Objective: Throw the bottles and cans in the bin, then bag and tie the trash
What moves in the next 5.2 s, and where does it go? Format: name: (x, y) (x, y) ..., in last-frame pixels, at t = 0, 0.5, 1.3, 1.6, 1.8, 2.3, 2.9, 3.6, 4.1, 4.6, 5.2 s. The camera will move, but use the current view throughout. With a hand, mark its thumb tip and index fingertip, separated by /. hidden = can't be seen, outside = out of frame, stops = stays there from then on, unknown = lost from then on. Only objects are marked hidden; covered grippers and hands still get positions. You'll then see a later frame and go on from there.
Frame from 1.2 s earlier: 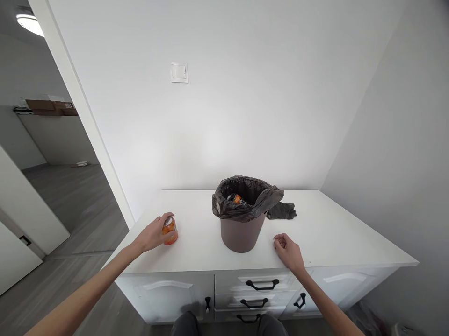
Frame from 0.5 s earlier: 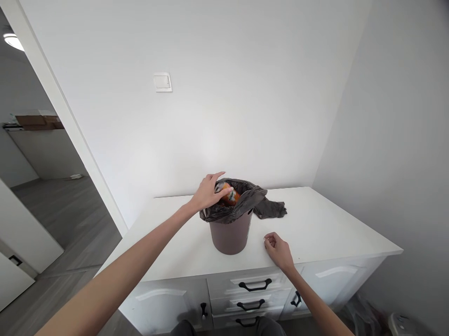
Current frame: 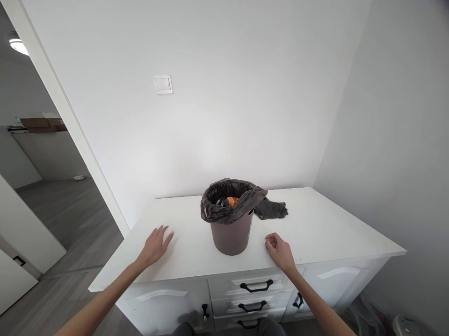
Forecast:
black trash bag with bottles and cans: (232, 203) (232, 203) (232, 203) (232, 203) (232, 203) (232, 203) (227, 185) (229, 203) (230, 200) (234, 185) (231, 173)
left hand: (174, 232)/(170, 227) (165, 253)/(163, 240) (165, 252)/(164, 241) (165, 251)/(165, 240) (165, 252)/(165, 240) (196, 195)/(202, 205) (180, 172)/(173, 159) (170, 201)/(172, 200) (205, 207)/(206, 197) (207, 162)/(213, 166) (197, 126)/(193, 126)
right hand: (268, 242)/(266, 241) (267, 243)/(266, 242) (267, 242)/(266, 242) (267, 241)/(267, 241) (267, 242)/(266, 242) (261, 182)/(261, 191) (283, 169)/(286, 161) (300, 213)/(297, 221) (263, 207)/(256, 200) (258, 166)/(254, 168) (260, 121)/(257, 121)

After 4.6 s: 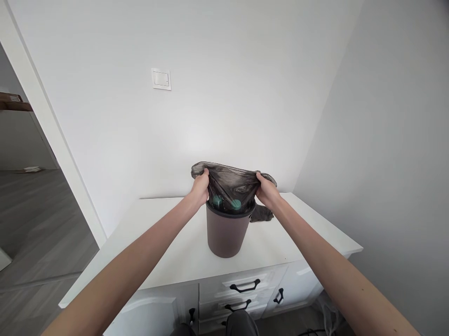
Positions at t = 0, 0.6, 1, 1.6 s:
black trash bag with bottles and cans: (231, 189) (233, 178) (211, 185) (163, 247)
left hand: (209, 166)/(213, 170) (206, 130)/(205, 131) (151, 95)/(153, 102) (148, 203)/(125, 219)
right hand: (256, 173)/(253, 175) (265, 133)/(264, 133) (245, 66)/(239, 97) (167, 187)/(180, 206)

